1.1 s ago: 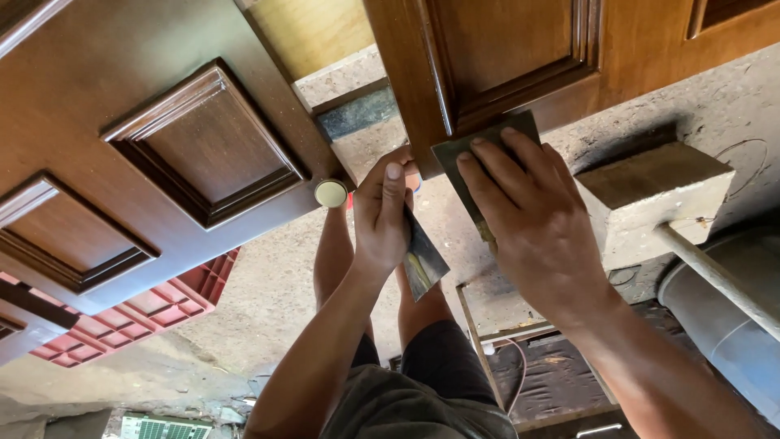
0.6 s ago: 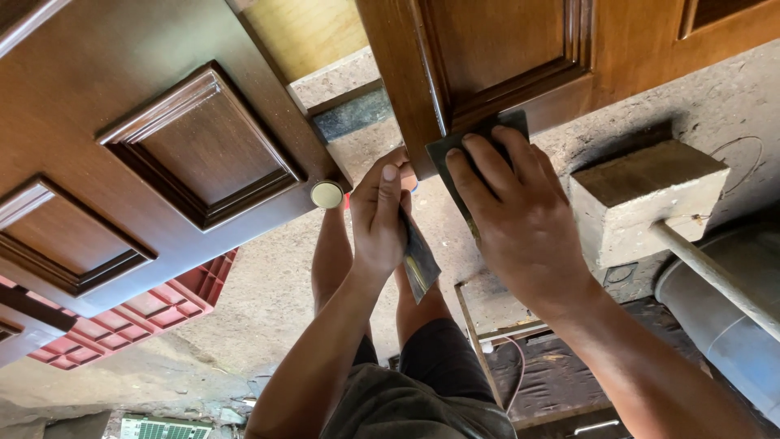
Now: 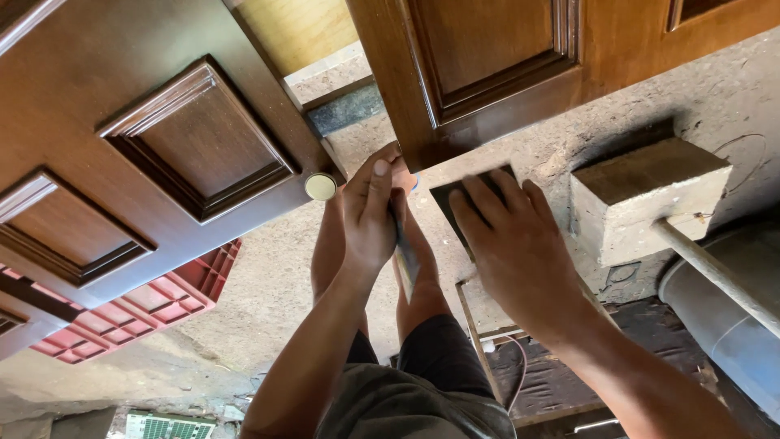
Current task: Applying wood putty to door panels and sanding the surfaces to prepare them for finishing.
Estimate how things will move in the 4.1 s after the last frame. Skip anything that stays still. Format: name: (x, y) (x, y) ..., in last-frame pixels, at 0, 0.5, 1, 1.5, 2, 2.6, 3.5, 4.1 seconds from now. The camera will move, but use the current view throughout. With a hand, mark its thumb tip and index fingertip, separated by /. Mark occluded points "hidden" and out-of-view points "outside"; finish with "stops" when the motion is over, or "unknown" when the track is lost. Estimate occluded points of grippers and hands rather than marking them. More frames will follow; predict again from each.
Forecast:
large metal scraper with yellow putty: (403, 250) (401, 308) (462, 323) (424, 391) outside outside outside outside
small dark metal scraper: (473, 205) (538, 256) (551, 276) (540, 253) (454, 327) outside outside outside
left hand: (381, 167)/(403, 145) (384, 238)/(404, 261) (437, 262)/(446, 272) (389, 385)/(396, 342) outside outside outside outside
right hand: (479, 229)/(457, 194) (548, 278)/(533, 245) (549, 280)/(536, 254) (551, 272)/(526, 249) (468, 353)/(447, 313) outside outside outside

